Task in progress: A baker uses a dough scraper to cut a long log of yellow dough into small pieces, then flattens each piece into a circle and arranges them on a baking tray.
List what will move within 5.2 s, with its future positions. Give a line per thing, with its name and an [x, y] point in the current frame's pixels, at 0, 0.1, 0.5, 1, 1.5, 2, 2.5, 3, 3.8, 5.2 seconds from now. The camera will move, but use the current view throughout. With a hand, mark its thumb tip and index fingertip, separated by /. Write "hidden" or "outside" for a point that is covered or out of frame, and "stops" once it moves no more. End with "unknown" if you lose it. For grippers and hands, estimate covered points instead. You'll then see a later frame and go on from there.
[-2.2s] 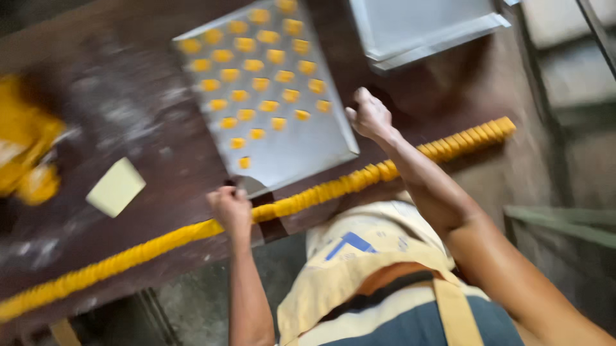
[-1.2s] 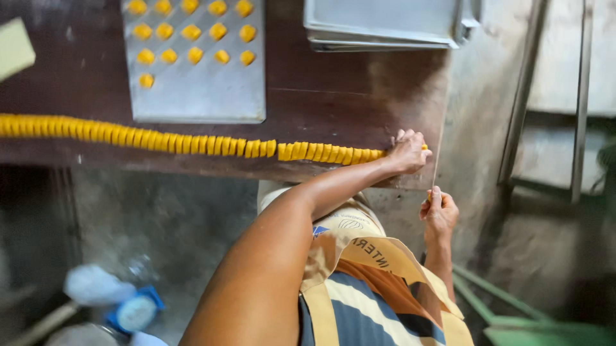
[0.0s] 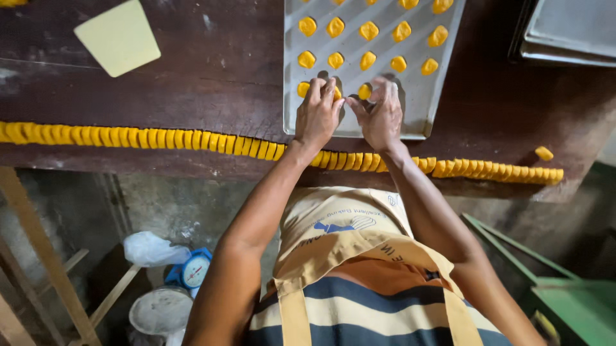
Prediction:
small yellow dough piece: [544, 153] [544, 153] [544, 153] [544, 153] [526, 142] [395, 114] [391, 99] [393, 99] [387, 96] [387, 96]
small yellow dough piece: hidden hidden hidden [562, 177] [559, 176] [454, 125] [419, 99] stops
small yellow dough piece: hidden hidden hidden hidden hidden hidden hidden hidden [499, 180] [294, 122]
small yellow dough piece: hidden hidden hidden hidden hidden hidden hidden hidden [514, 183] [321, 122]
left hand: [342, 97]/[333, 79] [342, 96]/[336, 81] [345, 94]/[339, 80] [448, 137]/[463, 127] [520, 144]/[535, 137] [399, 119]/[391, 100] [392, 104]/[392, 90] [400, 119]/[393, 91] [497, 189]/[503, 170] [319, 134]/[307, 111]
right hand: [349, 98]/[370, 85] [352, 100]/[369, 78] [355, 98]/[371, 83] [542, 183]/[564, 167] [545, 177]/[561, 167] [440, 131]/[458, 111] [407, 105]/[420, 92] [464, 151]/[487, 118] [503, 190]/[517, 177] [369, 148]/[385, 121]

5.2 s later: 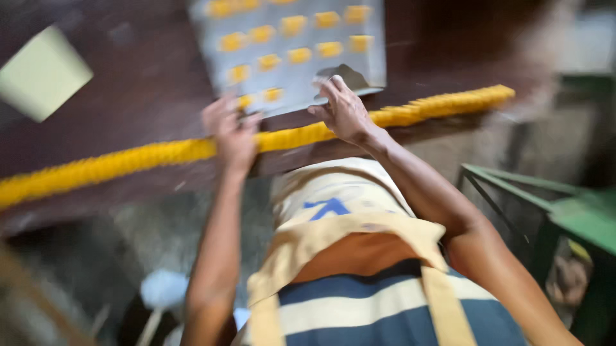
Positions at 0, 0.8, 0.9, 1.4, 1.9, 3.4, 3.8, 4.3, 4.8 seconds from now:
small yellow dough piece: hidden [466, 105] [440, 113] [312, 118] [292, 97] [267, 115] stops
small yellow dough piece: hidden [478, 104] [453, 112] [321, 114] [314, 90] [294, 108] stops
small yellow dough piece: hidden hidden hidden hidden hidden [341, 80] [318, 109] stops
left hand: [257, 115]/[234, 95] [421, 124]/[421, 110] [423, 125]/[422, 106] [321, 123]/[313, 103] [296, 100]/[288, 89] [269, 147]/[264, 144] [168, 171]/[164, 169] [59, 178]/[84, 133] outside
right hand: [311, 112]/[316, 79] [460, 114]/[467, 95] [441, 124]/[445, 103] [318, 125]/[315, 108] [311, 95]/[313, 82] [338, 92]/[341, 71] [331, 92]/[328, 66] [93, 172]/[67, 134] outside

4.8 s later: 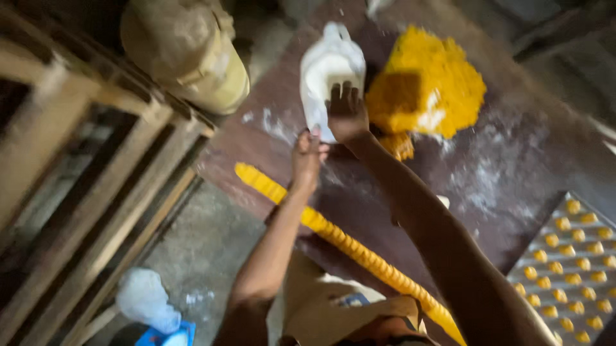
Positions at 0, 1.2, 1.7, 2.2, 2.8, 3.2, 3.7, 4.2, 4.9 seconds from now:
left hand: [316, 134]/[311, 132] [398, 174]/[413, 169] [475, 268]/[471, 269] [492, 240]/[467, 231] [584, 171]/[576, 146] [601, 180]/[602, 153] [591, 173]/[581, 149] [593, 197]/[595, 170] [571, 201]/[564, 176]
right hand: [327, 104]/[338, 86] [372, 160]/[401, 142] [585, 331]/[576, 328] [580, 314]/[571, 319] outside outside outside outside outside

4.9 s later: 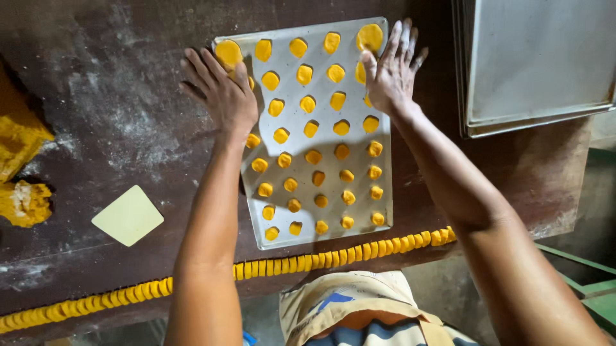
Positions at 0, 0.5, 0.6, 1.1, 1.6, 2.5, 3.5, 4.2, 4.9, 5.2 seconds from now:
left hand: [237, 60]/[198, 45] [245, 65]/[200, 43] [244, 64]/[198, 44] [244, 94]/[207, 79] [243, 97]/[206, 79] [261, 119]/[217, 101] [267, 147]/[224, 130] [258, 168]/[222, 155] [270, 170]/[228, 152] [247, 184]/[227, 165]
right hand: [364, 50]/[400, 20] [357, 60]/[390, 20] [357, 57]/[389, 21] [354, 83]/[393, 51] [349, 85]/[378, 50] [355, 112]/[392, 81] [359, 134]/[396, 107] [370, 149]/[406, 123] [360, 158]/[391, 130] [386, 169]/[411, 140]

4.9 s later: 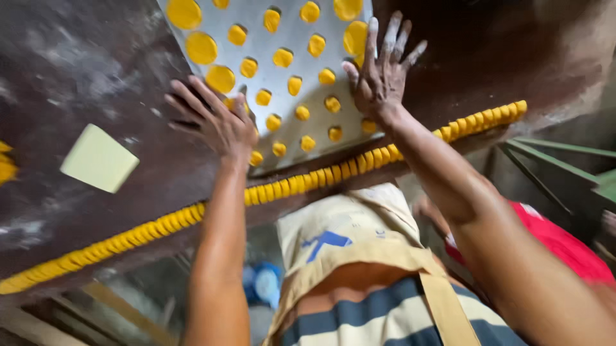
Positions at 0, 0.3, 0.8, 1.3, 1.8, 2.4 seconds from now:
left hand: [245, 98]/[194, 83] [221, 115]/[197, 99] [261, 126]/[216, 111] [258, 130]/[205, 109] [223, 116]/[231, 93] outside
right hand: [344, 69]/[376, 28] [374, 77]/[400, 37] [346, 101]/[378, 63] [357, 99]/[374, 60] [238, 143]/[236, 103] outside

